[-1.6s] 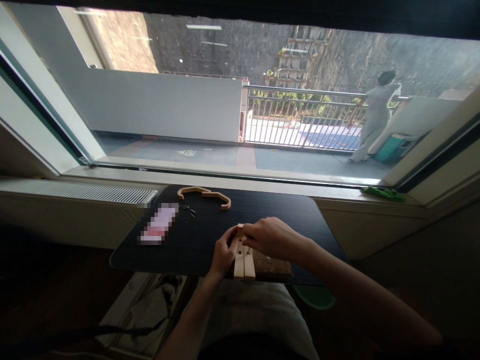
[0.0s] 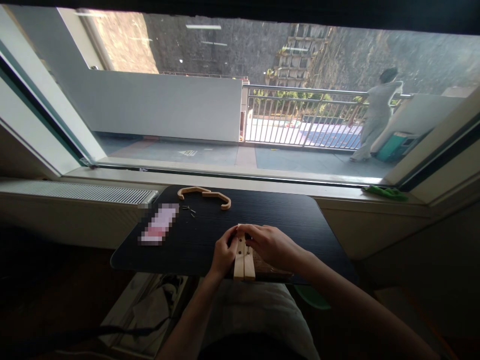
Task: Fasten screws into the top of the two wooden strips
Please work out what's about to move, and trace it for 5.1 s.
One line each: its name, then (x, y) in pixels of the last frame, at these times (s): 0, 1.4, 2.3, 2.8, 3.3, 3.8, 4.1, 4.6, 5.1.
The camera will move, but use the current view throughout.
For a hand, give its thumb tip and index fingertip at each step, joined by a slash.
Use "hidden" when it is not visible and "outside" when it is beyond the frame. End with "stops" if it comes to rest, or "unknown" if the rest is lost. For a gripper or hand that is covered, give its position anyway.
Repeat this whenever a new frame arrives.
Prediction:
right hand: (245, 240)/(237, 234) (248, 233)/(245, 223) (253, 236)/(243, 229) (254, 235)/(250, 230) (255, 236)/(250, 231) (255, 237)/(249, 232) (255, 237)/(250, 231) (254, 239)/(250, 235) (253, 238)/(252, 236)

